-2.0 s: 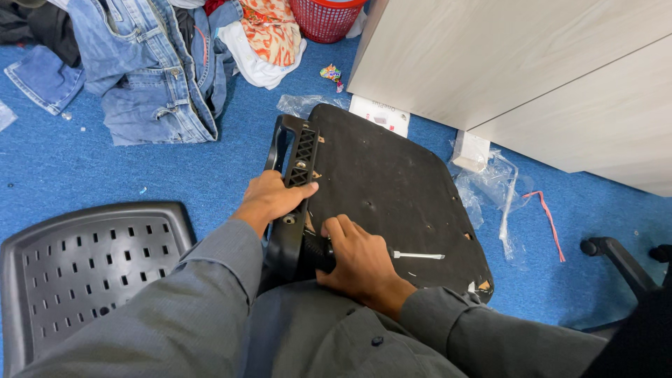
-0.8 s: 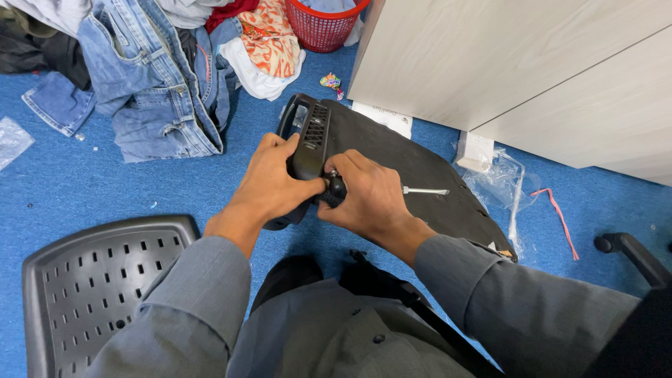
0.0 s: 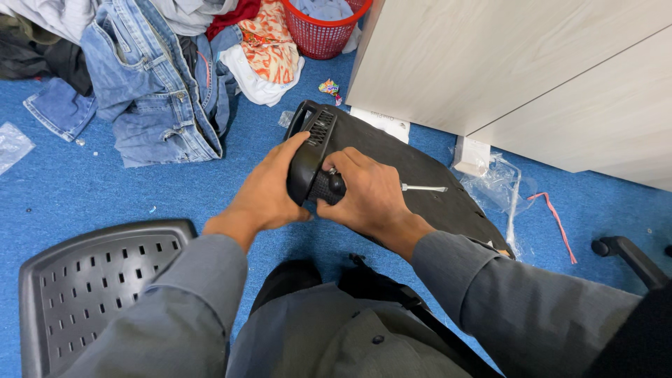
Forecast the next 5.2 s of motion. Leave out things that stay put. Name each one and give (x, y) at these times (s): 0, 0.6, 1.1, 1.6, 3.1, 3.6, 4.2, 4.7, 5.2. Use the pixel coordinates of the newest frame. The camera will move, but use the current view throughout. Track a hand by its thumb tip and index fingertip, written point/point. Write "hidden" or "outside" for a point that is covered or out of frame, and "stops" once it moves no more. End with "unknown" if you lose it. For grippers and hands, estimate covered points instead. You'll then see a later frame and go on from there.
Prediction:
black chair seat with armrest: (391, 178) (403, 183) (406, 202) (397, 207) (368, 208) (366, 204) (368, 204) (364, 210) (372, 216)
black-handled screwdriver: (386, 187) (418, 181) (419, 193) (412, 202) (387, 274) (382, 279) (384, 261) (380, 248) (339, 221)
left hand: (308, 214)/(302, 133) (322, 190)/(309, 129) (295, 226)/(283, 158) (275, 160)/(277, 177) (335, 192)/(315, 194) (323, 182)/(316, 196) (319, 187)/(315, 201) (326, 216)/(304, 203) (319, 254)/(304, 221)
right hand: (323, 198)/(329, 169) (342, 203)/(350, 162) (342, 224)/(347, 188) (332, 233)/(337, 198) (338, 227)/(341, 235) (332, 219)/(339, 235) (345, 207)/(359, 224) (331, 213)/(342, 213) (313, 226)/(326, 223)

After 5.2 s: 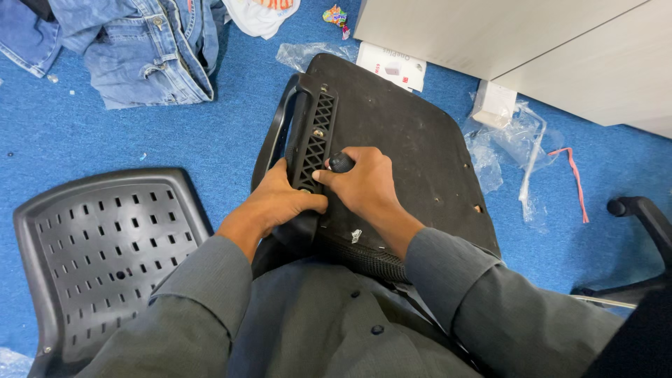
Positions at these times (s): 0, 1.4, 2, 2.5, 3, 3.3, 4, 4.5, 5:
black chair seat with armrest: (383, 166) (390, 171) (392, 171) (383, 172) (380, 174) (382, 175) (375, 193) stops
black-handled screwdriver: (346, 170) (357, 178) (362, 174) (379, 212) (336, 191) (326, 189) (363, 155) (356, 137) (342, 139)
small metal screw: hidden hidden hidden (318, 200) (308, 204) stops
left hand: (324, 205)/(309, 169) (325, 229)/(303, 157) (325, 231)/(304, 160) (321, 231)/(302, 160) (320, 229)/(299, 162) (319, 232)/(299, 162) (305, 189)/(298, 159) (304, 190)/(296, 160) (303, 190)/(293, 161)
right hand: (318, 175)/(332, 172) (332, 184)/(338, 180) (337, 180)/(341, 175) (325, 204)/(320, 197) (311, 208)/(308, 203) (311, 208)/(311, 200) (334, 133)/(327, 121) (347, 87)/(364, 78) (320, 82)/(366, 82)

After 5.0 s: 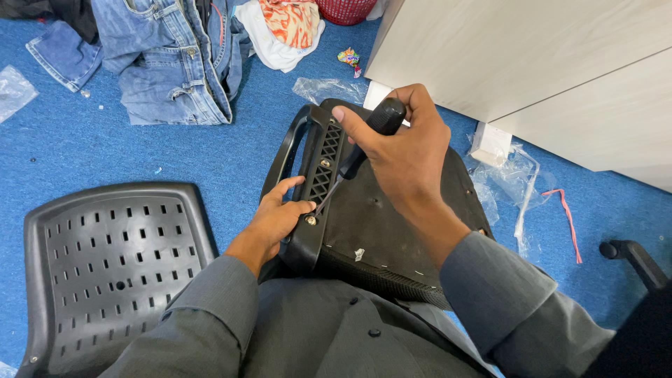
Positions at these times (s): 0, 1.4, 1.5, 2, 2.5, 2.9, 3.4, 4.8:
black-handled screwdriver: (356, 160) (354, 164) (353, 164) (347, 164) (341, 165) (337, 165) (341, 163) (366, 152)
left hand: (312, 207)/(303, 179) (308, 219)/(303, 184) (307, 217)/(303, 183) (308, 217)/(303, 184) (307, 216)/(304, 182) (308, 212)/(305, 182) (322, 188)/(298, 202) (329, 185)/(301, 192)
right hand: (341, 109)/(380, 112) (349, 118)/(372, 116) (351, 117)/(363, 110) (353, 122)/(360, 113) (340, 136)/(340, 124) (315, 138)/(350, 138) (348, 155)/(346, 125) (370, 127)/(389, 116)

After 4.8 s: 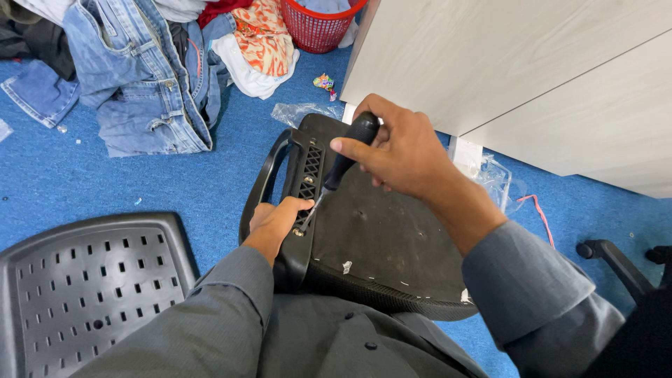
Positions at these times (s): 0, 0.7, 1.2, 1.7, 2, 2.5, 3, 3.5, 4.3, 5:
left hand: (309, 205)/(282, 214) (306, 198)/(299, 217) (305, 197)/(298, 216) (307, 198)/(292, 215) (307, 196)/(298, 214) (307, 198)/(296, 215) (306, 198)/(294, 214) (306, 198)/(299, 217) (306, 199)/(295, 217) (307, 196)/(300, 213)
right hand: (340, 148)/(358, 137) (344, 147)/(352, 144) (338, 148)/(347, 145) (338, 134)/(388, 149) (345, 153)/(349, 139) (344, 155)/(358, 144) (358, 161)/(346, 143) (354, 161)/(343, 144) (342, 155)/(332, 127) (338, 156)/(332, 133)

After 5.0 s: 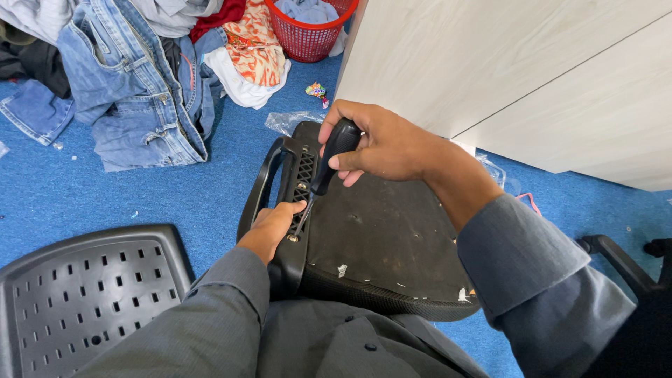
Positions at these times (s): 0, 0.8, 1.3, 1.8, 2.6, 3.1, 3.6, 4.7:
black-handled screwdriver: (323, 176) (326, 181) (325, 181) (322, 187) (329, 191) (326, 192) (329, 190) (324, 185)
left hand: (302, 203)/(296, 221) (303, 205)/(292, 222) (301, 206)/(291, 223) (303, 206)/(285, 221) (300, 208)/(282, 222) (300, 210)/(281, 225) (301, 208)/(282, 223) (301, 207)/(289, 221)
right hand: (330, 163)/(324, 141) (325, 154)/(340, 158) (322, 160)/(336, 160) (330, 181)/(335, 172) (324, 162)/(365, 177) (324, 165)/(367, 175) (342, 172)/(353, 165) (343, 174)/(328, 155)

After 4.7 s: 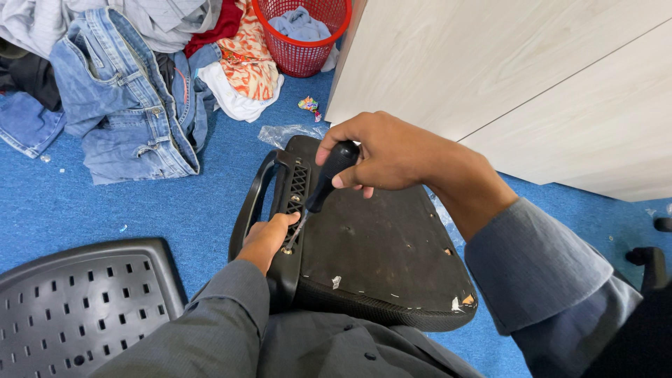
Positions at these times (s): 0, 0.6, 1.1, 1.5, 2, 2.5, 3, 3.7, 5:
right hand: (339, 184)/(324, 165) (332, 180)/(358, 190) (342, 184)/(325, 165) (345, 182)/(329, 163) (345, 183)/(328, 165) (330, 180)/(337, 174) (338, 180)/(328, 160) (326, 173)/(323, 149) (345, 178)/(329, 162)

